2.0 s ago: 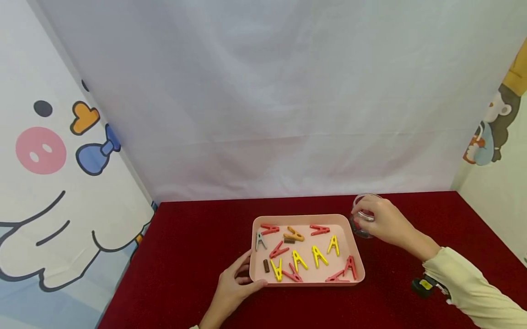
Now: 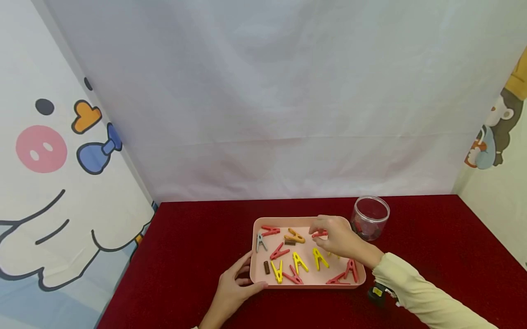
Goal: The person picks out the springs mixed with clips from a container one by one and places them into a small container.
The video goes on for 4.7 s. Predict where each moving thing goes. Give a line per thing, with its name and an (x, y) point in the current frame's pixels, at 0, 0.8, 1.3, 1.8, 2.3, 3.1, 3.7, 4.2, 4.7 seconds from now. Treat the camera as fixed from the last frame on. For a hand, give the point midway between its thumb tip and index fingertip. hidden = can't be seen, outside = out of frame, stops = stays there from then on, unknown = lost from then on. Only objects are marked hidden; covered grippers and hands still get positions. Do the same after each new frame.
wide brown coil spring: (290, 241) (290, 241) (290, 241) (290, 241) (288, 241) (297, 242) (305, 238) (313, 236) (323, 231)
right hand: (305, 234) (291, 239) (289, 241) (288, 241) (286, 239) (290, 241) (301, 237) (308, 234) (318, 228)

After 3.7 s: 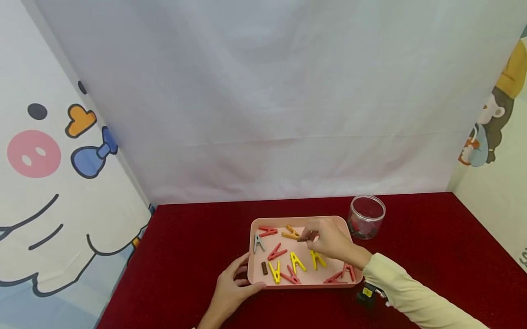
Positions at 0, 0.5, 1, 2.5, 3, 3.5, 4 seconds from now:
wide brown coil spring: (302, 239) (310, 236) (320, 231) (345, 212) (349, 209) (357, 208) (360, 207)
right hand: (298, 237) (305, 234) (315, 228) (341, 210) (345, 208) (351, 206) (357, 204)

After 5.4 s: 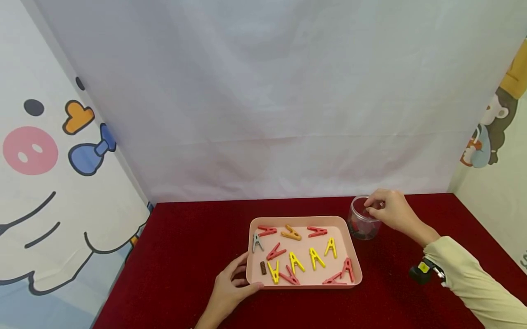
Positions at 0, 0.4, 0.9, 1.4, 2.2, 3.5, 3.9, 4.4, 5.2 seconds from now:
right hand: (358, 205) (357, 204) (348, 207) (334, 214) (312, 229) (281, 249) (274, 253) (267, 255) (260, 260)

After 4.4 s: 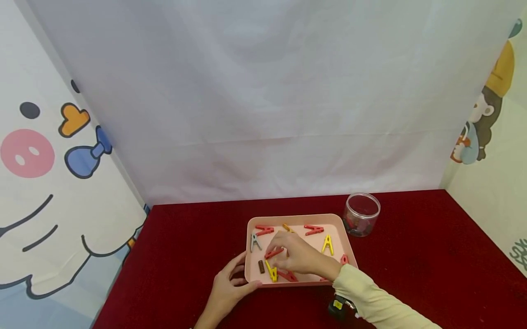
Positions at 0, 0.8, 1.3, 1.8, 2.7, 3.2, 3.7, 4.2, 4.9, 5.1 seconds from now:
narrow brown coil spring: (261, 267) (261, 267) (262, 266) (261, 263) (268, 260) (275, 257) (285, 252) (293, 248) (307, 240) (313, 237)
right hand: (266, 254) (259, 258) (257, 262) (256, 259) (264, 256) (268, 254) (277, 249) (286, 245) (300, 237) (304, 234)

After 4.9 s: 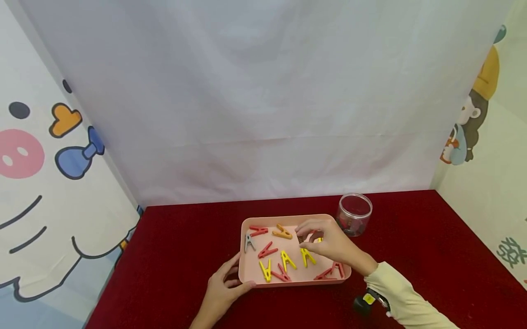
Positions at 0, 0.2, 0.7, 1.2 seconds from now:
narrow brown coil spring: (301, 239) (306, 236) (319, 227) (333, 217)
right hand: (293, 237) (298, 234) (311, 224) (324, 215)

